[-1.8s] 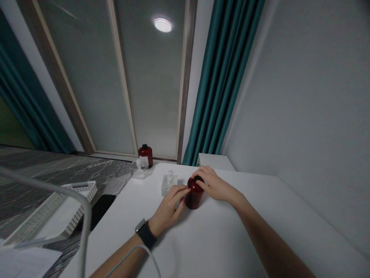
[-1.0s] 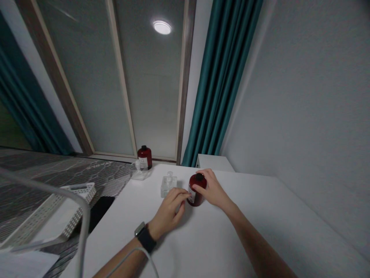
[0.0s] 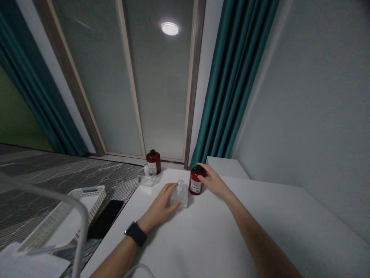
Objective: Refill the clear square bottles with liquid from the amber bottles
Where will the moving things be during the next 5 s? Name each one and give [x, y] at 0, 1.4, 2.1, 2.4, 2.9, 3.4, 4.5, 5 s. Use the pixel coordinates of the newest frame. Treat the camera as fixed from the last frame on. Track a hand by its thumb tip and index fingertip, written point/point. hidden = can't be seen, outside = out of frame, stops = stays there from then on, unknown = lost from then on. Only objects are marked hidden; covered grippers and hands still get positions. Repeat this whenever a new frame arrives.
amber bottle with white label: [197, 181] [187, 169] stops
clear square bottle: [180, 195] [181, 196] [181, 196] [192, 192] [223, 188] [241, 191] [250, 185] [250, 179]
left hand: [178, 201]/[179, 185] [177, 204]/[178, 185] [174, 204]/[178, 187] [177, 206]/[181, 189] [187, 218]/[195, 204] [215, 212]/[220, 198] [245, 194]/[245, 179] [245, 189]/[242, 178]
right hand: [199, 176]/[196, 164] [200, 166]/[200, 158] [182, 206]/[180, 187] [194, 199]/[191, 182] [225, 193]/[222, 179] [245, 196]/[243, 181] [257, 193]/[260, 181] [261, 195]/[262, 181]

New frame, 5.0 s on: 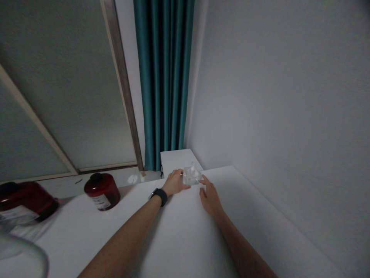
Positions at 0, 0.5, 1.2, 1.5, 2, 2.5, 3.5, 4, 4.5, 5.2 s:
left hand: [189, 187]/[185, 175] [187, 186]/[185, 171] [187, 186]/[185, 170] [187, 186]/[185, 171] [187, 185]/[185, 172] [186, 186]/[185, 169] [168, 192]/[170, 185] [123, 221]/[129, 217] [75, 272]/[88, 267] [0, 266]/outside
right hand: [202, 189]/[202, 174] [201, 191]/[199, 174] [201, 191]/[199, 174] [201, 191]/[200, 174] [201, 191]/[200, 174] [200, 191]/[200, 174] [187, 192]/[182, 184] [149, 217]/[145, 217] [126, 245]/[124, 260] [103, 267]/[97, 273]

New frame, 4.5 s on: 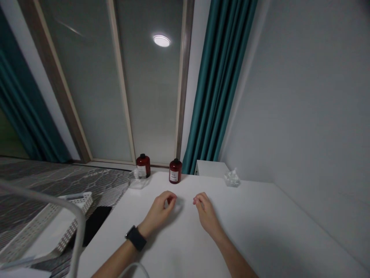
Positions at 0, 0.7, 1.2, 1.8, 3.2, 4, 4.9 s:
amber bottle with white label: [143, 166] [143, 166] [143, 166] [143, 167] [168, 180] [200, 211] [201, 215]
clear square bottle: [139, 181] [139, 181] [136, 183] [136, 184] [150, 188] [178, 198] [181, 199]
black bottle cap: [143, 155] [143, 155] [143, 155] [142, 157] [169, 167] [203, 197] [203, 201]
left hand: [175, 198]/[178, 201] [149, 184]/[145, 190] [137, 186]/[125, 179] [139, 187]/[131, 177] [153, 193]/[146, 181] [177, 204]/[173, 191] [179, 200]/[184, 201]
right hand: [196, 197]/[194, 205] [186, 202]/[182, 205] [159, 189]/[154, 185] [143, 163]/[147, 155] [165, 175]/[168, 164] [203, 205]/[206, 188] [204, 209]/[202, 195]

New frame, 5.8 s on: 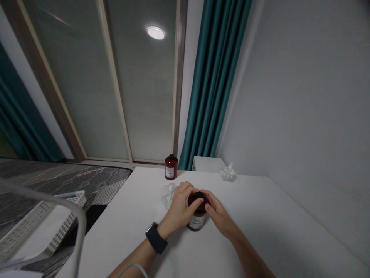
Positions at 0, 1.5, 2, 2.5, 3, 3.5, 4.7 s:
black bottle cap: [199, 197] [199, 196] [201, 196] [200, 196] [200, 196] [200, 194] [215, 195]
left hand: [201, 198]/[201, 197] [184, 214]/[196, 202] stops
right hand: [205, 204]/[198, 192] [206, 186]/[201, 179] [207, 190]/[204, 181] [205, 195]/[200, 193] [201, 199]/[198, 193] [202, 197]/[201, 190] [215, 197]/[212, 194]

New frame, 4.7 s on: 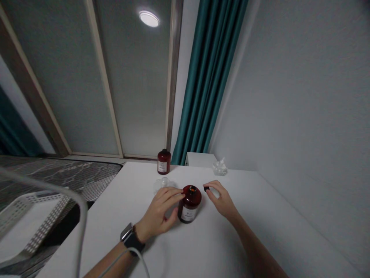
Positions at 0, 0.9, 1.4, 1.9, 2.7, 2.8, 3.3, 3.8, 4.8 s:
amber bottle with white label: [189, 205] [189, 204] [189, 204] [188, 196] [188, 192] [188, 189] [185, 180] stops
clear square bottle: [164, 186] [164, 186] [164, 186] [163, 190] [165, 190] [166, 190] [166, 191] [167, 193] [167, 204]
left hand: [175, 207]/[187, 197] [174, 205]/[185, 196] [155, 181]/[158, 172] [161, 195]/[154, 177] [162, 197]/[162, 182] [161, 198]/[162, 182] [162, 198]/[162, 183] [162, 200]/[159, 177] [165, 208]/[167, 199]
right hand: [206, 190]/[204, 187] [210, 195]/[206, 185] [188, 200]/[194, 185] [194, 189]/[190, 180] [187, 191]/[192, 175] [186, 186]/[191, 172] [184, 177]/[188, 164] [195, 183]/[191, 176] [176, 212]/[173, 186]

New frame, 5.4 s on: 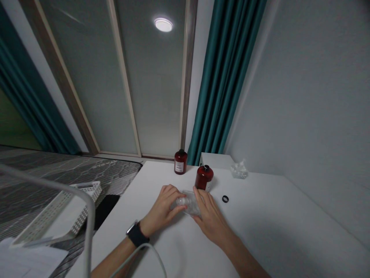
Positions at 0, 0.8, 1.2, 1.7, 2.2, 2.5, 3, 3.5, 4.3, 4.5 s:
clear square bottle: [187, 202] [188, 201] [190, 203] [191, 209] stops
left hand: [186, 206]/[187, 199] [186, 207]/[184, 186] [187, 214]/[187, 195] [189, 218]/[189, 198] [190, 222]/[191, 199] [189, 220]/[190, 198] stops
right hand: [195, 211]/[194, 187] [191, 210]/[195, 189] [193, 211]/[193, 190] [197, 204]/[197, 186] [193, 207]/[197, 185] [197, 205]/[198, 185] [197, 204]/[198, 185] [198, 202]/[202, 182] [195, 204]/[194, 194] [196, 206]/[194, 190]

